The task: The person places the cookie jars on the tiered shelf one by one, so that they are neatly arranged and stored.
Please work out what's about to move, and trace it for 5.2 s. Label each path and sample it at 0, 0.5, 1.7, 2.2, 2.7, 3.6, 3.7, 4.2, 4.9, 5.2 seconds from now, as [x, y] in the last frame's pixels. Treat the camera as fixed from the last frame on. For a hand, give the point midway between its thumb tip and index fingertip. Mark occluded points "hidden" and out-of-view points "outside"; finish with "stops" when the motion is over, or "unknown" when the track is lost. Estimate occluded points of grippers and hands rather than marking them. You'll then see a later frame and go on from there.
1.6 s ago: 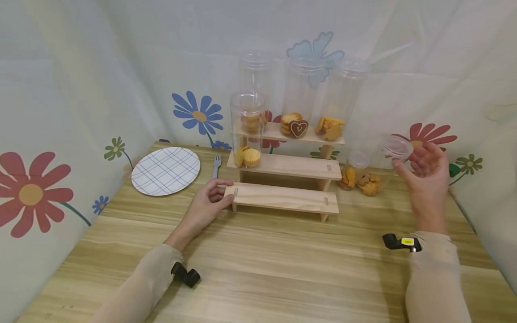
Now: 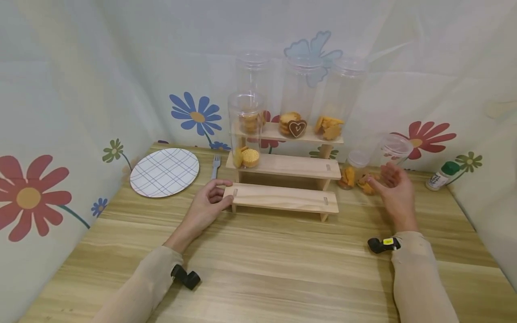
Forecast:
tall clear jar of flower-shaped cookies: [381, 166] [391, 160] [409, 130] [370, 133] [317, 131] [294, 137] stops
right hand: [371, 169] [377, 166] [386, 141] [351, 144] [305, 142] [285, 146] [286, 146] [285, 148] [309, 146] [342, 148]

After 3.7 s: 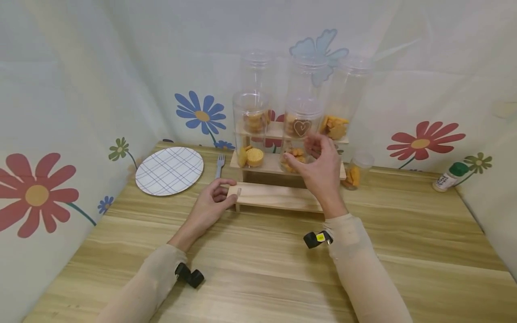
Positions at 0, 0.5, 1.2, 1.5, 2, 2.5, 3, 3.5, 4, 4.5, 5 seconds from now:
small clear jar of orange cookies: [356, 172] [356, 172] [356, 172] [356, 172] [356, 172] [356, 172] [356, 172] [360, 172] [361, 172] [381, 160] [379, 149]
right hand: [290, 146] [290, 148] [314, 146] [347, 148] [373, 150] [361, 162] [355, 167] [350, 170] [350, 170] [363, 158] [359, 148]

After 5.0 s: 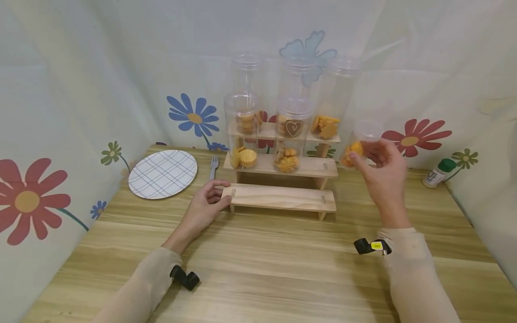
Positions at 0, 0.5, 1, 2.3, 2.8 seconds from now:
small clear jar of orange cookies: [359, 145] [342, 149] [334, 152] [329, 147] [329, 148]
right hand: [349, 146] [333, 150] [327, 153] [321, 159] [322, 158]

